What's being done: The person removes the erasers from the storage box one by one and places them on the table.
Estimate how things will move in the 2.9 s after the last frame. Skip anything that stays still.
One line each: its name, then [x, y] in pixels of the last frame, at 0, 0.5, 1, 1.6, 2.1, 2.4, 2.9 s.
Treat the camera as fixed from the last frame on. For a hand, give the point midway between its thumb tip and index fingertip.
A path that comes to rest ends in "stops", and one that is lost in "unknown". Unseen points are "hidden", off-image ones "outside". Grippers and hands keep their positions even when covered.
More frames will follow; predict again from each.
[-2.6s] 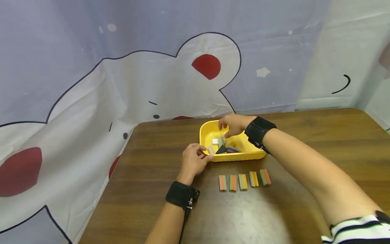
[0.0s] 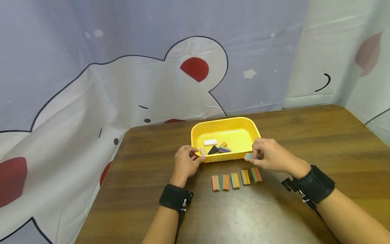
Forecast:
grey-green eraser: [249, 157] [261, 166] [264, 170] [265, 172] stops
right hand: [251, 160] [263, 169] [260, 173] [259, 176] [261, 161] [250, 147] [227, 143]

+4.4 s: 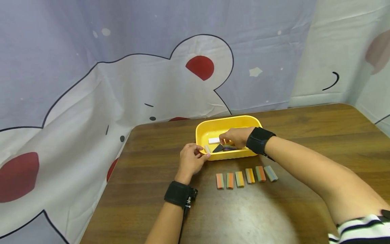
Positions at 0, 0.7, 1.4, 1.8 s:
orange and grey striped eraser: [227, 143] [229, 145] [236, 142] [238, 137]
right hand: [228, 146] [227, 147] [236, 142] [238, 138]

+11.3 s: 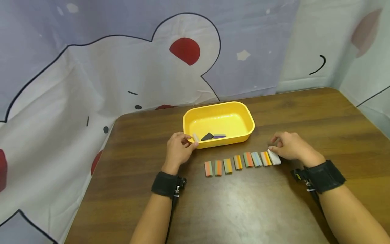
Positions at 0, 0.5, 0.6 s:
right hand: [267, 145] [236, 127] [228, 126]

